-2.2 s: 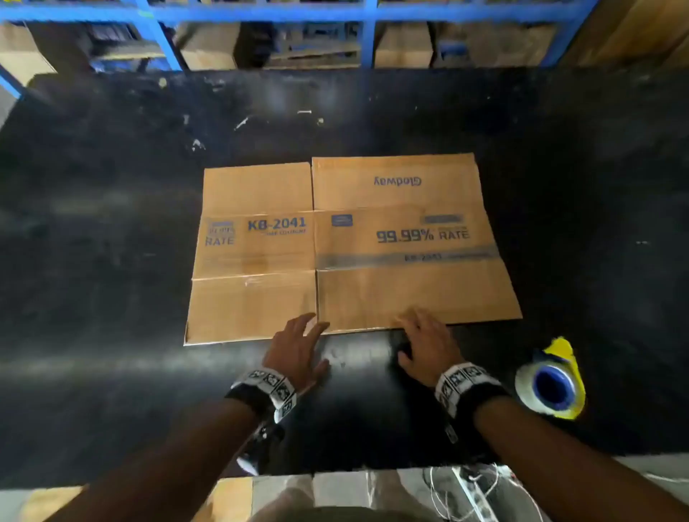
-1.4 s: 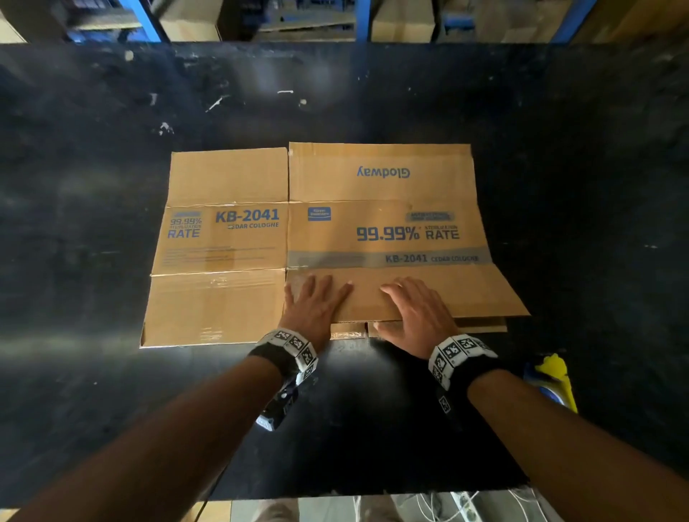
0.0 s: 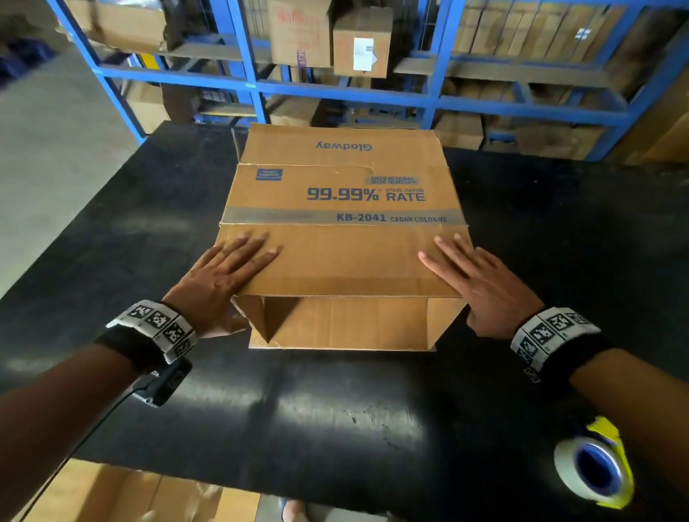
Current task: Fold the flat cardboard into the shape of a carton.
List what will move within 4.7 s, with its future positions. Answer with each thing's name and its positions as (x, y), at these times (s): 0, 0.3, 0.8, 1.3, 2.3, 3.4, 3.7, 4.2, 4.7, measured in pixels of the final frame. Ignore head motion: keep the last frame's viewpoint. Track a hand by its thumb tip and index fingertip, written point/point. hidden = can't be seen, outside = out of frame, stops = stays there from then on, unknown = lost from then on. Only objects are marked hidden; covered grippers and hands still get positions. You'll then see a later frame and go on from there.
brown printed cardboard carton: (344, 231) (348, 231) (346, 233) (350, 229) (356, 229) (381, 179) (379, 173) (379, 168) (372, 180)
left hand: (259, 321)/(272, 250) (250, 283)/(276, 242) (276, 295)/(278, 240) (272, 390)/(274, 359) (268, 301)/(255, 287) (250, 194)/(254, 197) (264, 166)/(260, 192) (264, 120)/(273, 160) (290, 177)/(260, 159)
right hand: (469, 310)/(428, 250) (439, 297)/(434, 252) (423, 304)/(433, 258) (439, 376)/(438, 367) (440, 304)/(449, 293) (488, 205)/(500, 211) (484, 185)/(481, 175) (475, 162)/(477, 175) (457, 195)/(496, 175)

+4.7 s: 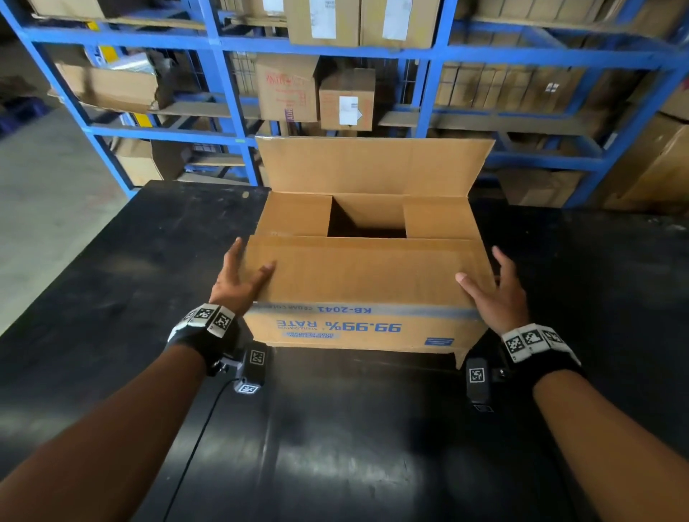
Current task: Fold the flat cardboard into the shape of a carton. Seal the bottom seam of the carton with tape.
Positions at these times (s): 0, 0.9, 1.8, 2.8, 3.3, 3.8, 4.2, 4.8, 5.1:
brown printed cardboard carton: (364, 258) (375, 297) (369, 373) (364, 380) (372, 375) (376, 372) (378, 374) (396, 385) (399, 387)
left hand: (275, 262)/(243, 240) (288, 288)/(248, 265) (299, 369)/(254, 332) (320, 393)/(301, 348) (327, 388)/(310, 342) (406, 378)/(401, 335) (413, 377)/(406, 344) (417, 377)/(407, 343) (419, 378)/(409, 344)
right hand: (456, 274)/(494, 250) (461, 304)/(494, 294) (449, 385)/(487, 369) (424, 319)/(438, 289) (410, 372)/(427, 333) (422, 368)/(429, 335) (486, 411)/(496, 368) outside outside

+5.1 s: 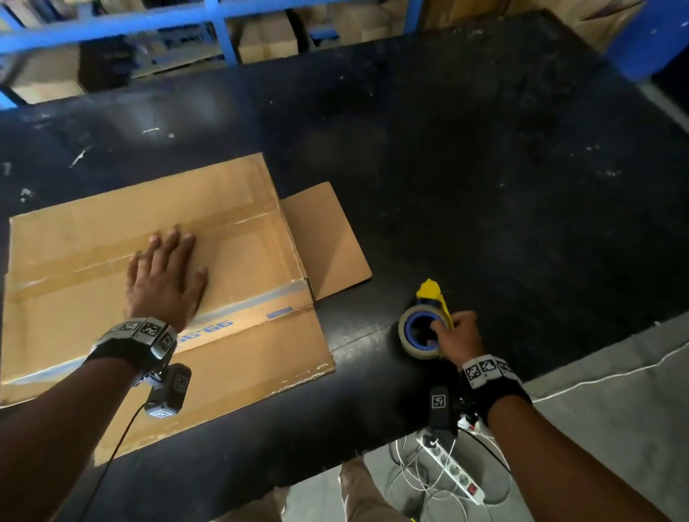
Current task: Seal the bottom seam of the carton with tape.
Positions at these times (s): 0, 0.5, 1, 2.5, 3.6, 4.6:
brown printed cardboard carton: (162, 285) (152, 285) (152, 285) (120, 288) stops
yellow and blue tape dispenser: (426, 322) (200, 169) (96, 196) outside outside outside
left hand: (201, 266)/(188, 237) (200, 274)/(190, 246) (173, 286)/(155, 248) outside outside (16, 306)/(10, 303)
right hand: (432, 324)/(446, 320) (253, 185)/(274, 165) (192, 215)/(212, 187) (13, 269)/(31, 231) outside/(0, 254) outside/(8, 257)

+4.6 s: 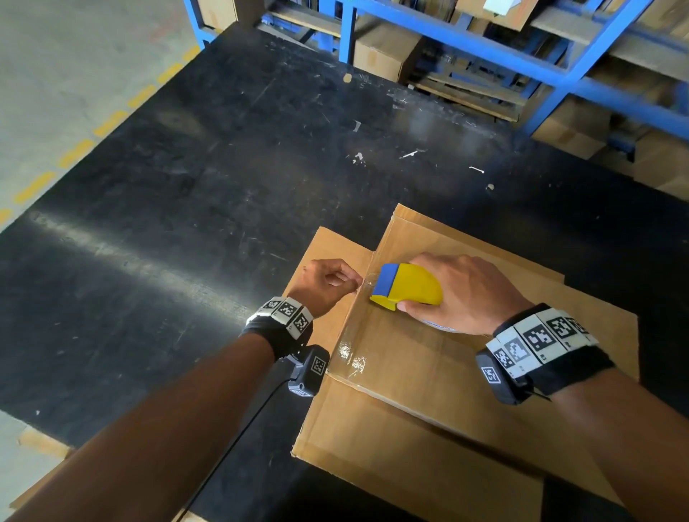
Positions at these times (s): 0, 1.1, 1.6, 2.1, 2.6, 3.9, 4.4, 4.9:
brown printed cardboard carton: (468, 361) (469, 356) (475, 358) (494, 379) (488, 373) (507, 374) (496, 375) (496, 375)
yellow and blue tape dispenser: (407, 287) (411, 289) (535, 337) (579, 360) outside outside outside outside
left hand: (354, 285)/(358, 284) (370, 292)/(382, 258) (378, 325)/(391, 263) (479, 367)/(488, 290) (492, 387)/(505, 307) outside outside outside
right hand: (400, 304)/(411, 269) (407, 311)/(399, 258) (537, 357)/(519, 299) (585, 379)/(560, 321) outside outside outside outside

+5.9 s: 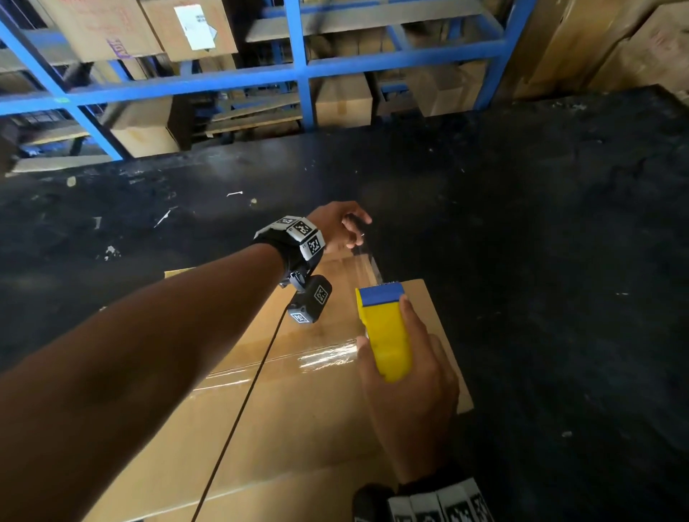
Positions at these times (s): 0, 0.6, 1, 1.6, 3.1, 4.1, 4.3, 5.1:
brown printed cardboard carton: (280, 387) (280, 387) (254, 391) (246, 399) (254, 410) (329, 386) stops
yellow and blue tape dispenser: (384, 328) (379, 329) (376, 331) (403, 427) outside outside outside (96, 520)
left hand: (351, 245)/(369, 227) (355, 252)/(366, 241) (332, 283)/(339, 256) (322, 468)/(338, 344) (359, 469)/(349, 395) (107, 477)/(121, 455) (127, 474)/(143, 453) (145, 329)/(149, 301)
right hand: (358, 341)/(405, 298) (356, 339)/(399, 299) (357, 340)/(401, 297) (381, 442)/(431, 386) outside/(483, 517) outside/(183, 499) outside outside/(140, 453)

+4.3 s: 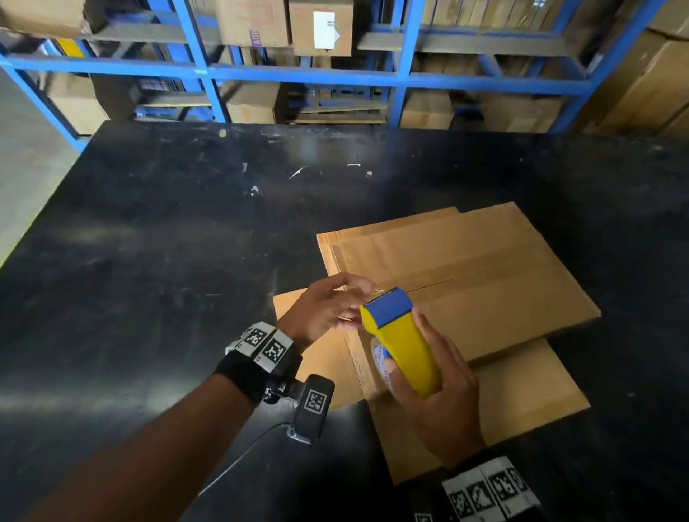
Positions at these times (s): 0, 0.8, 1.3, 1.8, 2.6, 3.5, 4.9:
yellow and blue tape dispenser: (399, 341) (377, 289) (362, 273) (362, 279) (427, 445) (412, 444) (612, 430)
left hand: (361, 299)/(370, 291) (346, 226)/(346, 209) (340, 240)/(341, 227) (336, 242)/(346, 239) (337, 247)/(350, 244) (397, 403)/(416, 366) (525, 388)/(541, 335)
right hand: (392, 360)/(419, 314) (365, 313)/(402, 271) (353, 290)/(381, 260) (354, 294)/(382, 265) (409, 473)/(439, 410) (405, 437)/(416, 414) (617, 447)/(612, 442)

